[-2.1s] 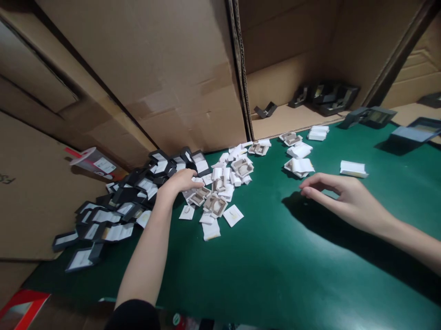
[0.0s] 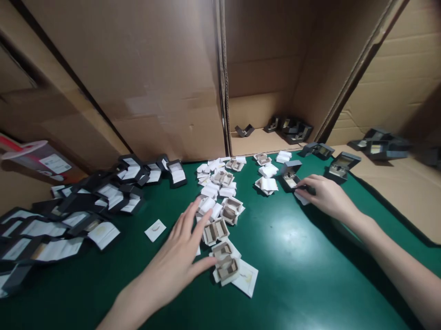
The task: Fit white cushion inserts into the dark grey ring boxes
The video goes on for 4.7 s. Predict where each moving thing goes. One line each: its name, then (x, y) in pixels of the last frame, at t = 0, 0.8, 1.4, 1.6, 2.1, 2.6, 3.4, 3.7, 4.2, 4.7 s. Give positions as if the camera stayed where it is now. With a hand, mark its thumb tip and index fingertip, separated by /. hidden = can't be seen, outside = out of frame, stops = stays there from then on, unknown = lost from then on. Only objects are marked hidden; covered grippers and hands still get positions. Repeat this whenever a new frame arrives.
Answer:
dark grey ring box: (291, 176) (295, 176) (295, 176) (295, 176) (295, 176) (295, 176) (297, 177) (282, 198) (278, 210) (278, 212)
white cushion insert: (302, 197) (302, 197) (311, 211) (307, 210) (284, 213) (278, 217) (292, 192) (292, 221) (298, 218) (285, 205)
white square pad with gold mark: (245, 278) (245, 278) (253, 249) (256, 241) (261, 221) (263, 222) (266, 223) (266, 223) hidden hidden
pile of white cushion inserts: (220, 209) (235, 181) stops
left hand: (215, 254)/(211, 209) (250, 204)/(258, 201) (273, 239)/(278, 236) (270, 233)/(276, 229) (272, 222)/(271, 203) (264, 215)/(266, 196) (262, 213)/(270, 203) (264, 213)/(270, 208) (275, 232)/(273, 219) (274, 230)/(274, 217)
right hand: (298, 190)/(299, 190) (301, 194)/(300, 187) (302, 205)/(300, 205) (297, 205)/(305, 205) (275, 209)/(273, 205) (274, 217)/(276, 220) (294, 191)/(288, 194) (288, 218)/(286, 223) (294, 217)/(288, 219) (293, 206)/(275, 208)

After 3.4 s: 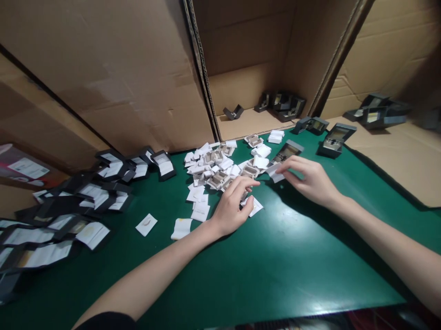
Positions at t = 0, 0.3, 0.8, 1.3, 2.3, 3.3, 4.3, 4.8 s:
dark grey ring box: (286, 156) (270, 180) (268, 192) (267, 195) (268, 195) (269, 199) stops
white cushion insert: (276, 172) (274, 204) (277, 201) (267, 187) (269, 194) (270, 195) (265, 192) (266, 193)
left hand: (251, 198)/(259, 186) (253, 198)/(259, 191) (266, 214)/(264, 202) (264, 213)/(264, 200) (265, 218)/(264, 207) (267, 222)/(263, 211) (267, 221)/(270, 205) (267, 222)/(272, 208)
right hand: (284, 171)/(278, 175) (278, 200)/(275, 205) (282, 198)/(277, 201) (282, 187)/(265, 191) (278, 194)/(261, 194) (280, 192)/(272, 198) (278, 195)/(268, 198) (278, 192)/(267, 195)

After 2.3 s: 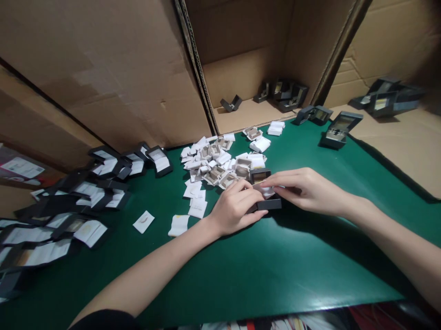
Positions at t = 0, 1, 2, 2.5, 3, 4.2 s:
left hand: (263, 214)/(262, 202) (265, 218)/(262, 207) (265, 217)/(269, 201) stops
right hand: (277, 190)/(259, 190) (279, 187)/(270, 193) (276, 190)/(267, 193) (277, 187)/(265, 190) (275, 187)/(269, 191) (274, 190)/(270, 192)

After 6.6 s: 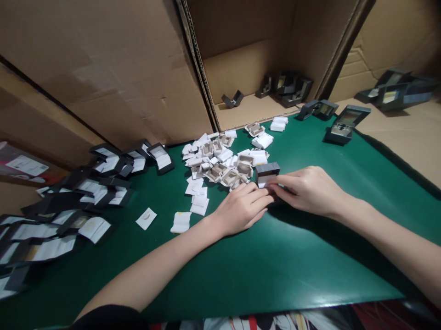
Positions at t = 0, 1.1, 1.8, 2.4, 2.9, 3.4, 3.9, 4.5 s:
left hand: (264, 210)/(272, 199) (261, 206)/(268, 197) (258, 203)/(266, 193) (259, 204)/(263, 194) (262, 205)/(262, 188) (263, 204)/(263, 186) (263, 203)/(260, 184) (262, 200)/(261, 180)
right hand: (277, 186)/(275, 189) (277, 181)/(279, 186) (275, 183)/(273, 181) (275, 182)/(272, 181) (277, 182)/(277, 181) (279, 183)/(277, 184) (283, 180)/(273, 185) (286, 182)/(268, 182)

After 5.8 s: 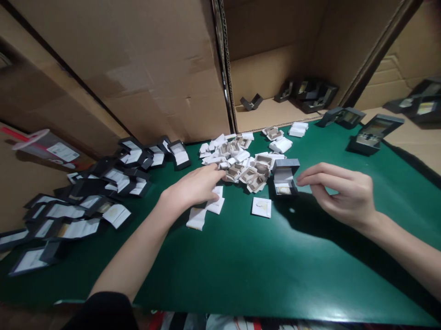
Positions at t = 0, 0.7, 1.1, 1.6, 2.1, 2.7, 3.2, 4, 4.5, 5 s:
dark grey ring box: (285, 178) (285, 178) (285, 178) (285, 178) (285, 184) (281, 192) (286, 197) (288, 198) (289, 200) (296, 207)
white cushion insert: (283, 185) (283, 185) (283, 185) (283, 185) (284, 185) (280, 192) (285, 197) (286, 198) (289, 204) (295, 208)
white square lid pad: hidden hidden (253, 187) (288, 188) (302, 173) (306, 177) (308, 175) (308, 174) (286, 191) (288, 195)
left hand: (218, 196)/(221, 185) (222, 193)/(220, 191) (262, 187)/(257, 175) (285, 210)/(282, 190) (273, 212)/(283, 205) (274, 214)/(288, 212) (278, 219)/(292, 217) (286, 225)/(294, 220) (287, 226)/(296, 221) (297, 237)/(306, 231)
right hand: (313, 181)/(303, 189) (335, 165)/(323, 170) (298, 195)/(289, 189) (301, 190)/(299, 189) (311, 177)/(306, 166) (313, 170)/(308, 173) (316, 167)/(316, 168) (317, 174)/(309, 165) (303, 193)/(290, 187) (298, 192)/(293, 189)

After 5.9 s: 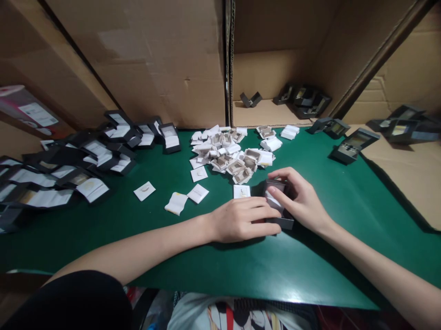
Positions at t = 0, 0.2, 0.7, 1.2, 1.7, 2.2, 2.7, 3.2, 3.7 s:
dark grey ring box: (278, 204) (278, 205) (276, 202) (291, 185) (289, 184) (288, 185) (286, 181) (287, 173) (287, 173)
white cushion insert: (274, 204) (274, 205) (272, 202) (284, 190) (285, 189) (285, 190) (282, 186) hidden hidden
white square lid pad: (275, 192) (276, 194) (273, 190) (288, 180) (286, 178) (285, 180) (286, 175) hidden hidden
white folded cushion insert: hidden hidden hidden hidden hidden (231, 159) (249, 174) (254, 190) (262, 195)
left hand: (269, 232)/(277, 226) (269, 233)/(277, 228) (269, 228)/(278, 221) (250, 201)/(256, 178) (253, 200)/(259, 184) (225, 169)/(233, 153) (246, 173)/(244, 157) (258, 187)/(247, 179) (254, 180)/(270, 183)
right hand: (272, 188)/(271, 180) (271, 189)/(271, 183) (272, 191)/(266, 178) (292, 177)/(291, 167) (291, 177)/(290, 165) (289, 178)/(289, 166) (291, 175)/(293, 164) (268, 205)/(268, 184) (266, 208)/(272, 193)

